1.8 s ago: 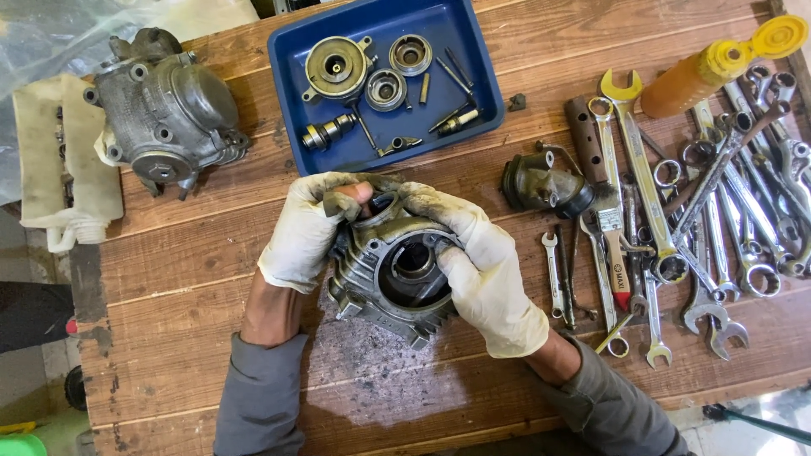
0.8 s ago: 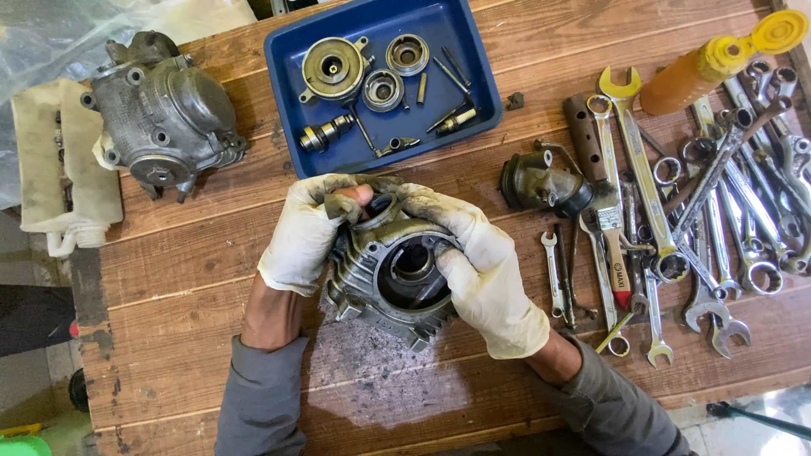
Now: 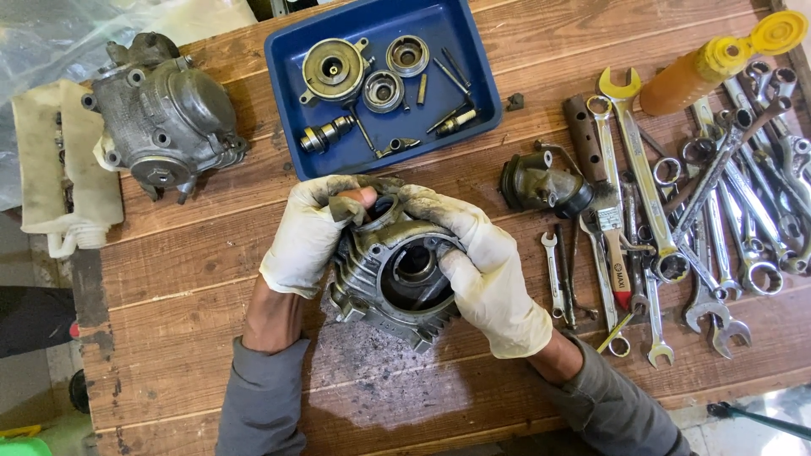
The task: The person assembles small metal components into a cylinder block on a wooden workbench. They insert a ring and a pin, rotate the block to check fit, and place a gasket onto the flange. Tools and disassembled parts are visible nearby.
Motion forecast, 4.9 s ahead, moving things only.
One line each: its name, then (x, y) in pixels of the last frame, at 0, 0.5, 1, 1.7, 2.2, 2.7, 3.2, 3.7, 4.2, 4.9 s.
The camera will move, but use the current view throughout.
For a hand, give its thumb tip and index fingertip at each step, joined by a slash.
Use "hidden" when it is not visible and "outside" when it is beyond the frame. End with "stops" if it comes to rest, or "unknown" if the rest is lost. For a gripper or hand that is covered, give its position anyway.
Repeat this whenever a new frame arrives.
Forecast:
finned metal cylinder head: (397, 274) (399, 274) (406, 274) (459, 282) (456, 283) (467, 263) (467, 235) (466, 235) (468, 235) (449, 256)
left hand: (391, 192)/(383, 198) (390, 195)/(382, 204) (397, 200)/(386, 216) (431, 294)/(435, 262) (420, 360)/(446, 250) (451, 313)/(443, 216) (446, 247)/(439, 177) (442, 250)/(436, 179) (442, 249)/(439, 181) (429, 216)/(425, 221)
right hand: (433, 242)/(414, 208) (435, 242)/(418, 210) (438, 243)/(415, 209) (481, 194)/(451, 188) (507, 272)/(486, 210) (465, 311)/(511, 190) (506, 263)/(515, 157) (499, 256)/(524, 171) (517, 262)/(534, 206) (495, 241)/(492, 227)

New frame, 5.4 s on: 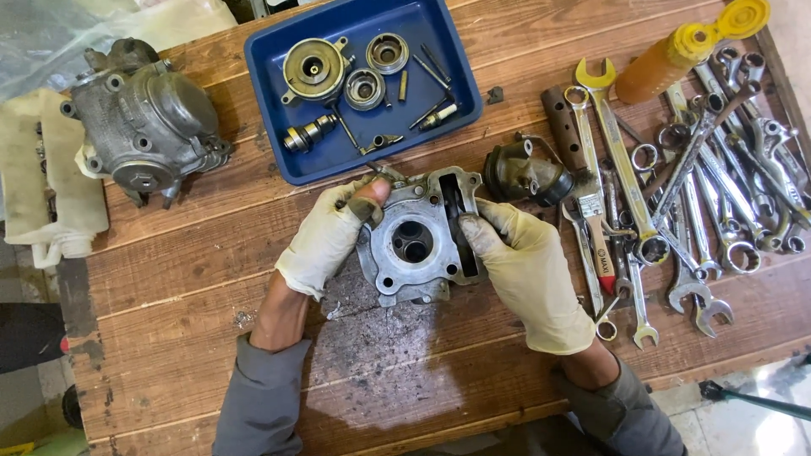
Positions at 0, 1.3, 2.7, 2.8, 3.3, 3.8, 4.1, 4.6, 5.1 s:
finned metal cylinder head: (417, 237) (414, 235) (437, 299) (430, 303) (462, 298) (457, 262) (443, 262) (431, 275) (388, 267)
left hand: (391, 184)/(388, 213) (384, 189)/(383, 216) (420, 366)/(404, 274) (417, 367)/(405, 280) (429, 355)/(424, 300) (408, 287)/(397, 244) (365, 313)/(377, 248) (401, 280)/(408, 223) (354, 258)/(380, 213)
right hand: (458, 215)/(459, 202) (473, 236)/(465, 223) (479, 355)/(472, 328) (478, 361)/(475, 329) (512, 332)/(511, 321) (492, 321)/(459, 295) (460, 318)/(438, 295) (453, 393)/(447, 374) (458, 309)/(463, 266)

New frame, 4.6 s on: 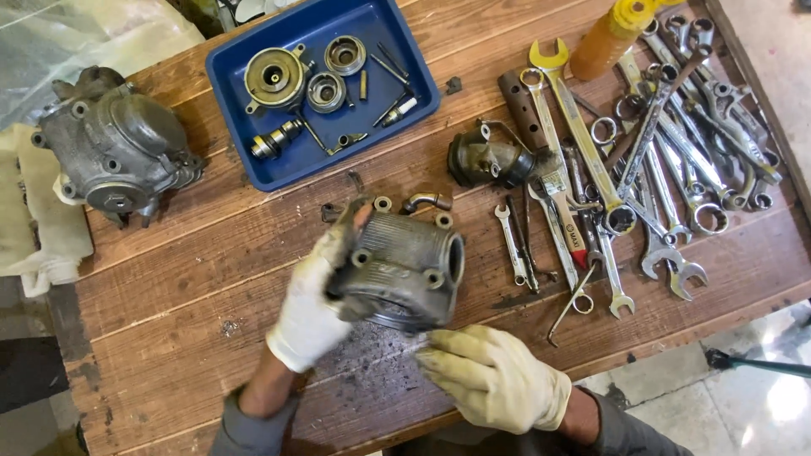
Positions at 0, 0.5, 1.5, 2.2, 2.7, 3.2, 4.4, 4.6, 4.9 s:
finned metal cylinder head: (400, 266) (362, 262) stops
small metal rocker arm: (346, 141) (346, 141) (346, 141) (346, 141) (353, 139) (324, 94) (321, 151) (319, 138) (312, 134)
left hand: (364, 271)/(368, 216) (318, 255)/(345, 210) (282, 296)/(331, 221) (334, 135)/(334, 126) (352, 140)/(352, 136) (311, 89)/(314, 74) (291, 148)/(319, 143) (264, 155)/(311, 121) (273, 168)/(297, 116)
right hand: (433, 378)/(423, 360) (428, 296)/(430, 253) (431, 272)/(431, 245) unknown

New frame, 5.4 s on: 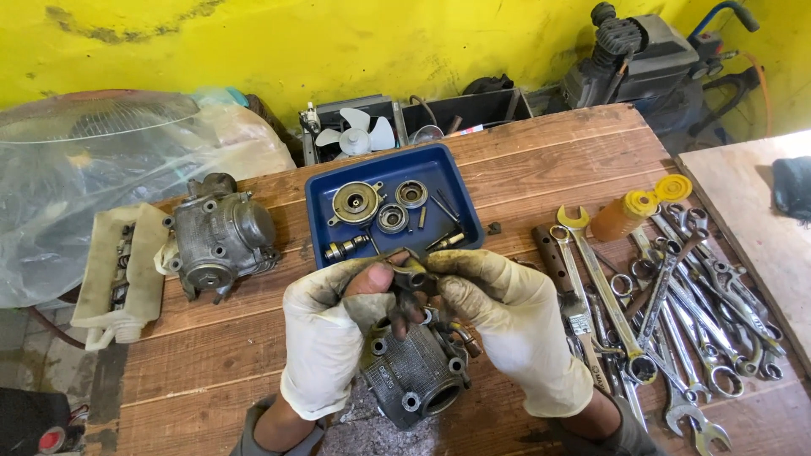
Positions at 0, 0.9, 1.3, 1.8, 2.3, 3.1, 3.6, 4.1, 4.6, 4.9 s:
small metal rocker arm: (413, 275) (403, 284) (405, 277) (389, 301) (375, 317) (330, 312) (376, 270) (389, 284) (394, 280) (399, 272)
small dark scrap: (494, 228) (494, 228) (494, 228) (494, 228) (494, 228) (497, 223) (486, 258) stops
left hand: (389, 271)/(408, 266) (383, 267)/(397, 269) (387, 281)/(403, 259) (370, 313)/(375, 282) (370, 333)/(360, 301) (300, 326)/(301, 287) (340, 278)/(354, 258) (358, 310)/(371, 269) (368, 287)/(370, 272) (370, 288)/(388, 249)
right hand: (444, 288)/(433, 262) (422, 305)/(410, 278) (426, 301)/(425, 267) (406, 322)/(398, 290) (396, 330)/(384, 294) (510, 227)/(508, 225) (522, 227)/(488, 203) (427, 308)/(425, 273) (419, 293)/(417, 271) (487, 258)/(493, 227)

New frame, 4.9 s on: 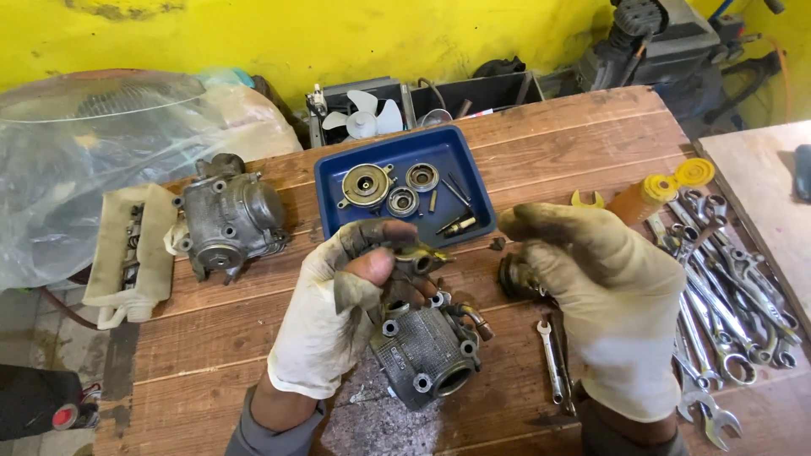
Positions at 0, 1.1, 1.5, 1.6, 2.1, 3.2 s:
finned metal cylinder head: (424, 350) (424, 350) (447, 361) (445, 358) (415, 335) (392, 319)
small metal rocker arm: (421, 260) (465, 320) (506, 320) (496, 325) stops
left hand: (392, 275)/(409, 235) (474, 354)/(478, 309) (456, 397)/(448, 328) (451, 387)/(444, 326) (415, 337)/(405, 282) (389, 310)/(382, 264)
right hand: (514, 246)/(522, 214) (471, 341)/(456, 306) (505, 330)/(498, 305) (500, 338)/(498, 319) stops

